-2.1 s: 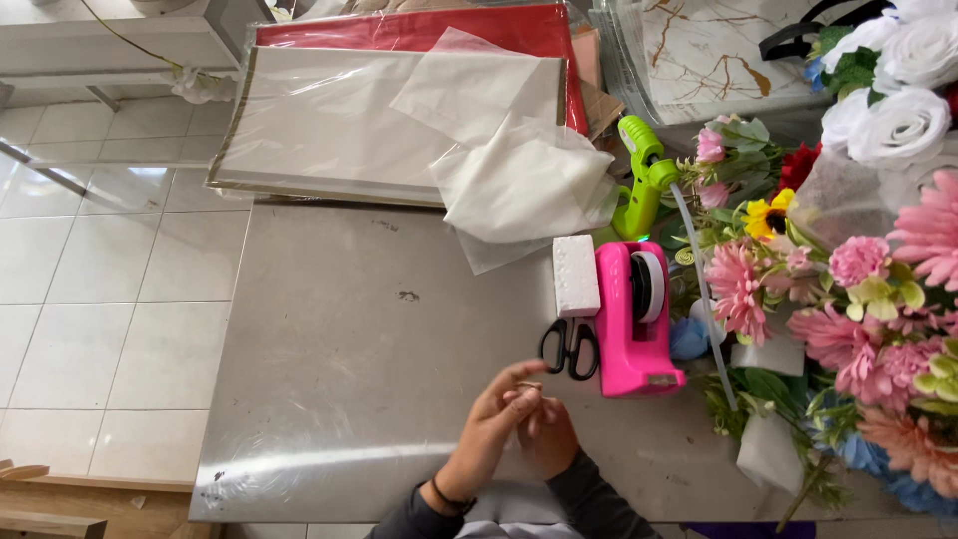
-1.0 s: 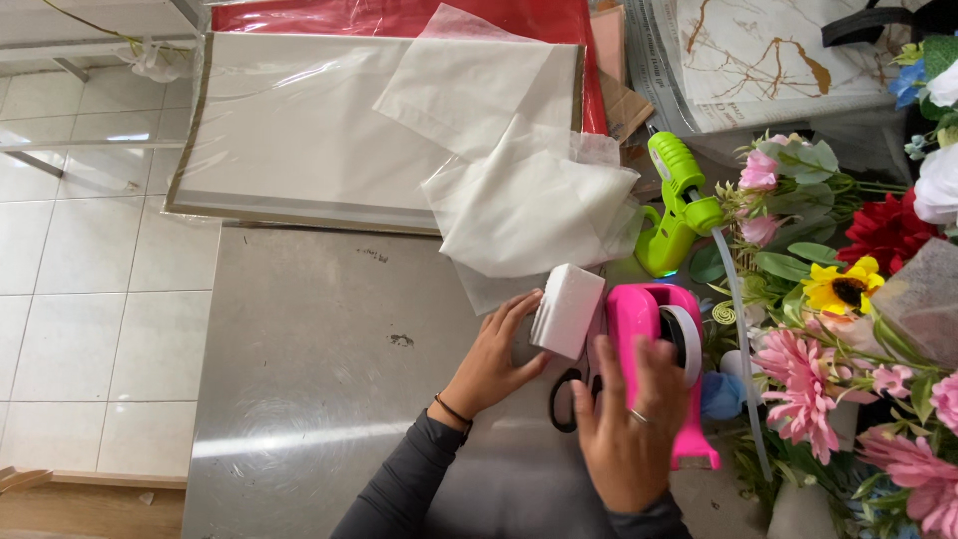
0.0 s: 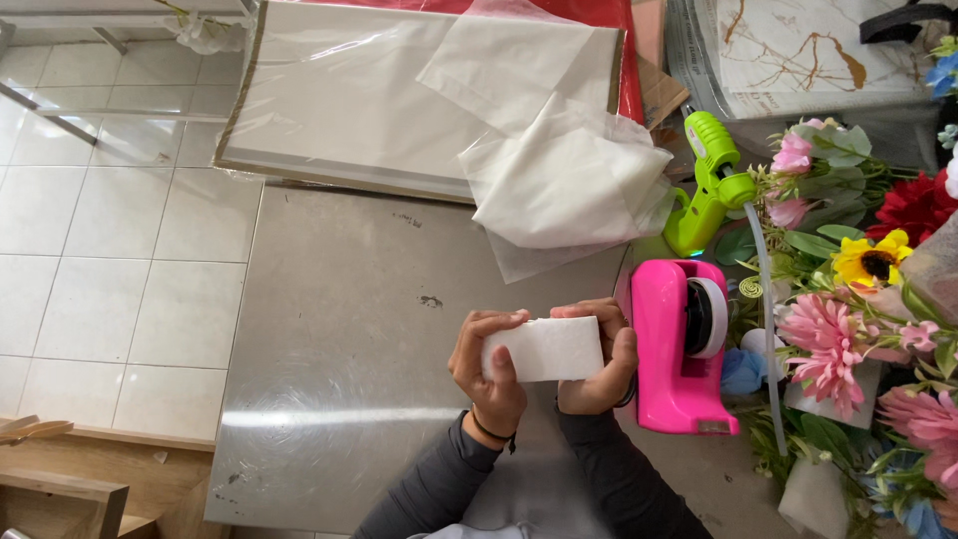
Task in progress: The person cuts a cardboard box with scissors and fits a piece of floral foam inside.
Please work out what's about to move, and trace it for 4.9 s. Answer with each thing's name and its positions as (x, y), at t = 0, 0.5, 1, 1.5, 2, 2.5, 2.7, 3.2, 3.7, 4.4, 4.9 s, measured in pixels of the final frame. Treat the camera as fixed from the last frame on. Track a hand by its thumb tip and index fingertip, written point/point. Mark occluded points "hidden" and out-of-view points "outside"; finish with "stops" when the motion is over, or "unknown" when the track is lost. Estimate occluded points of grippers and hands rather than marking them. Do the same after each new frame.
white foam block: (543, 349) (495, 346) (488, 328) (488, 328) (488, 328) (488, 328) (488, 328) (499, 332) (511, 337) (532, 247) (532, 247)
blue printed cardboard piece: (659, 93) (659, 93) (659, 93) (659, 93) (607, 98) (723, 85) (734, 185) (423, 320) (236, 374) (285, 425) (379, 442)
pack of white gold-edged wrapping paper: (412, 99) (412, 99) (423, 95) (407, 94) (390, 94) (376, 103) (376, 134) stops
crumpled white tissue sheets: (566, 183) (566, 183) (508, 157) (506, 150) (448, 140) (504, 115) (524, 182) stops
left hand: (498, 359)/(522, 321) (482, 293)/(492, 286) (510, 204)/(501, 180) (516, 190)/(510, 164) (481, 137)/(480, 142) (500, 161)/(481, 121) (455, 181)/(426, 135) (321, 341)/(310, 316) (207, 413)/(191, 391) (247, 445)/(242, 419) (337, 432)/(327, 388)
right hand: (625, 331)/(566, 320) (569, 224)/(607, 206) (570, 188)/(567, 168) (577, 155)/(579, 150) (600, 123)/(614, 130) (828, 182)/(836, 173) (913, 295)/(891, 279) (655, 346)/(636, 316) (479, 376)/(489, 363) (515, 341)/(513, 302) (507, 433)/(507, 402)

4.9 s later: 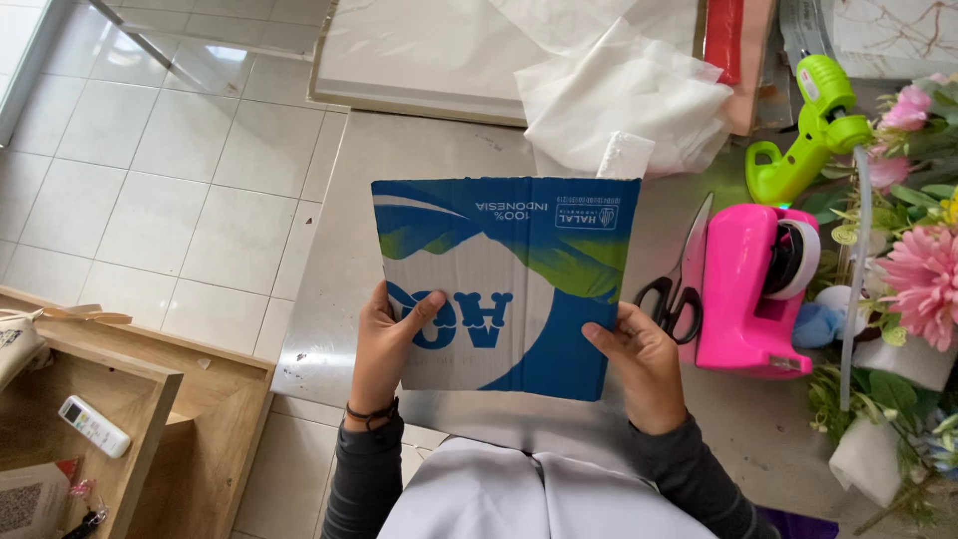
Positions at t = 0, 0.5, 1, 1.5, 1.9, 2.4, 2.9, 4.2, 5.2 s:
blue printed cardboard piece: (501, 284) (539, 303) (673, 313) (672, 309) (563, 265) (627, 305) (636, 310) (655, 300) (458, 296)
black-handled scissors: (677, 284) (677, 284) (677, 284) (679, 304) (662, 332) (681, 342) (679, 353) (679, 353) (675, 398)
left hand: (436, 299)/(422, 268) (535, 369)/(486, 304) (620, 365)/(640, 348) (632, 360)/(637, 341) (483, 273)/(465, 261) (562, 331)/(559, 312) (577, 360)/(553, 322) (451, 208)/(423, 208) (367, 213)/(369, 236)
right hand: (588, 330)/(588, 307) (593, 360)/(599, 338) (633, 354)/(637, 326) (647, 346)/(663, 332) (661, 387)/(683, 339) (719, 392)/(718, 379) (846, 438)/(895, 427) (754, 284)/(811, 243) (664, 463)/(660, 397)

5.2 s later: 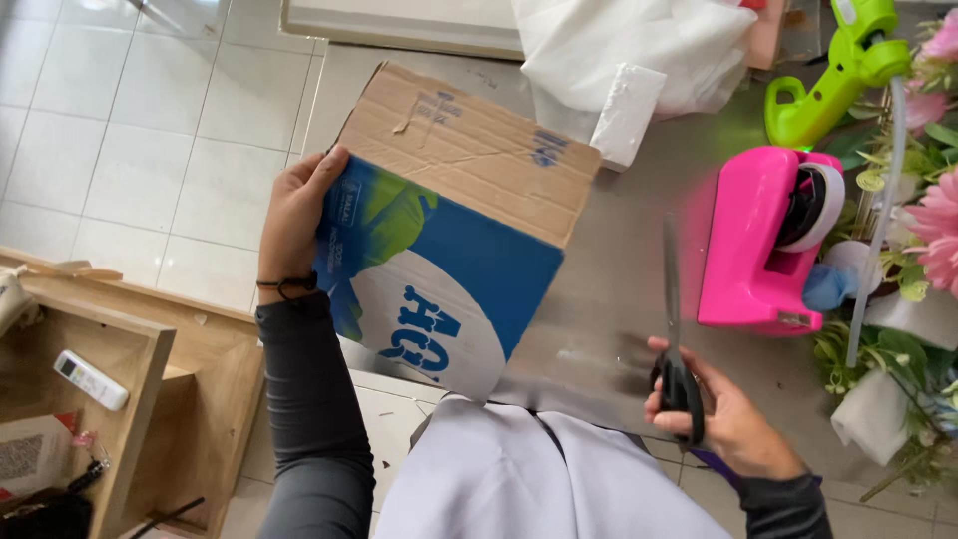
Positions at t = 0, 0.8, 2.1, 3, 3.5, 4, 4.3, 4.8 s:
blue printed cardboard piece: (442, 240) (500, 251) (500, 277) (519, 300) (525, 308) (538, 244) (453, 21) (466, 48)
black-handled scissors: (674, 352) (671, 429) (655, 425) (659, 432) (665, 438) (681, 366) (724, 356) (587, 329)
left hand: (343, 150)/(347, 177) (453, 126)/(430, 157) (486, 167)/(484, 172) (527, 205)/(524, 205) (533, 208)/(536, 211) (529, 137)/(469, 154) (279, 25)/(291, 0) (496, 195)/(470, 144)
right hand: (659, 417)/(657, 351) (653, 470)/(638, 405) (627, 459)/(640, 432) (628, 466)/(656, 441) (625, 454)/(670, 451) (668, 423)/(680, 375) (713, 413)/(694, 379) (575, 382)/(549, 334)

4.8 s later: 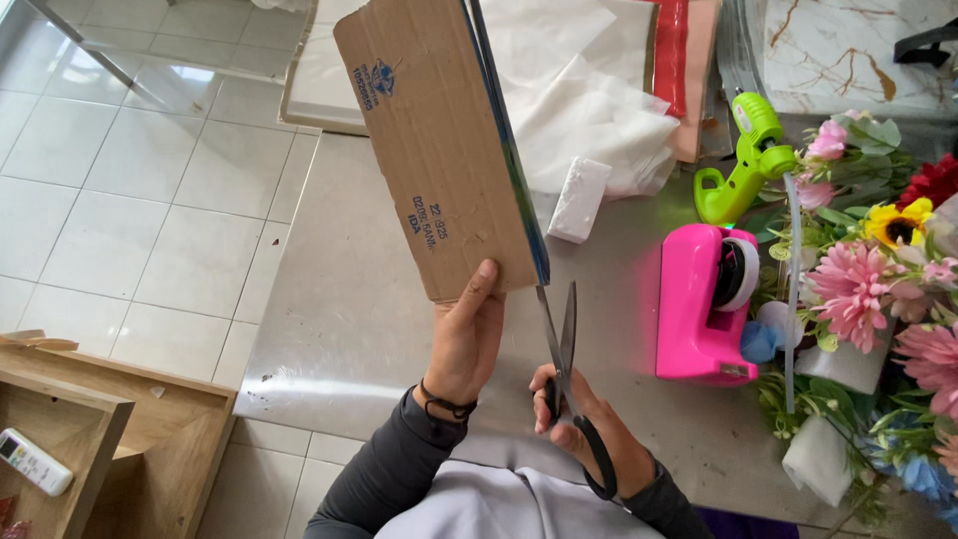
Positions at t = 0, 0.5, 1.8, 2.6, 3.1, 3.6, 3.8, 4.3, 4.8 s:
blue printed cardboard piece: (457, 150) (480, 201) (493, 242) (527, 237) (527, 240) (542, 240) (542, 238) (543, 251) (546, 248)
black-handled scissors: (566, 382) (566, 384) (576, 410) stops
left hand: (483, 266)/(459, 223) (505, 315)/(488, 276) (466, 106)/(464, 139) (489, 127)/(496, 150) (503, 127)/(505, 159) (517, 138)/(518, 168) (510, 135)/(513, 165) (507, 147)/(514, 174) (510, 147)/(521, 169)
right hand: (559, 431)/(531, 389) (553, 419)/(536, 388) (550, 450)/(565, 424) (557, 460)/(570, 434) (551, 446)/(571, 427) (559, 443)/(570, 428) (556, 443)/(590, 434) (558, 458)/(561, 432) (548, 444)/(580, 439)

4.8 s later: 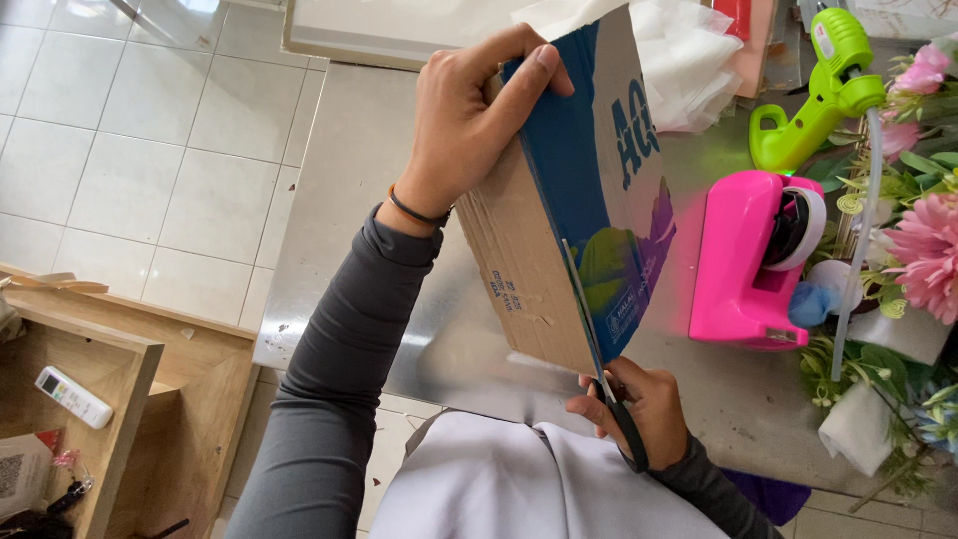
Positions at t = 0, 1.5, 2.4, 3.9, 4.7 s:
blue printed cardboard piece: (584, 195) (603, 207) (593, 93) (520, 197) (566, 101)
brown cardboard flap: hidden (500, 278) (494, 260) (800, 164) (776, 167)
black-handled scissors: (600, 371) (574, 374) (593, 302) (613, 352) (613, 352)
left hand: (546, 65)/(557, 97) (542, 54)/(596, 94) (468, 79)/(507, 66) (365, 170)/(376, 149) (452, 210)/(440, 171)
right hand: (571, 406)/(605, 401) (563, 423)/(567, 403) (609, 327)/(611, 300) (811, 247)/(820, 235) (771, 264)/(776, 248)

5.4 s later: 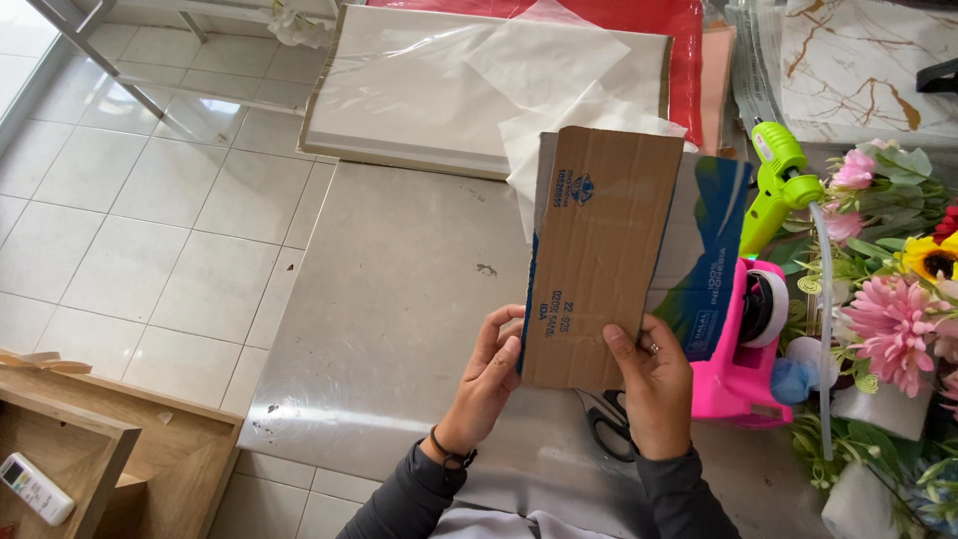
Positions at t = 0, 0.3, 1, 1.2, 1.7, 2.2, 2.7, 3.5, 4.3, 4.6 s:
blue printed cardboard piece: (681, 255) (687, 257) (652, 276) (674, 285) (693, 250) (660, 259) (664, 275) (583, 424) (579, 416) (578, 417)
brown cardboard flap: (602, 258) (600, 262) (560, 290) (572, 299) (626, 305) (582, 289) (584, 298) (654, 301) stops
left hand: (517, 342)/(527, 313) (526, 347)/(530, 308) (508, 325)/(510, 273) (504, 317)/(517, 277) (538, 362)/(560, 318) (514, 308)/(535, 266) (514, 315)/(533, 267) (481, 324)/(501, 258) (472, 322)/(489, 263) (472, 324)/(491, 266)
right hand: (612, 331)/(616, 317) (611, 335)/(617, 322) (589, 357)/(592, 339) (588, 370)/(593, 350) (599, 376)/(602, 355) (604, 368)/(603, 352) (610, 378)/(611, 360) (761, 328)/(763, 275) (752, 320)/(754, 272) (752, 324)/(752, 274)

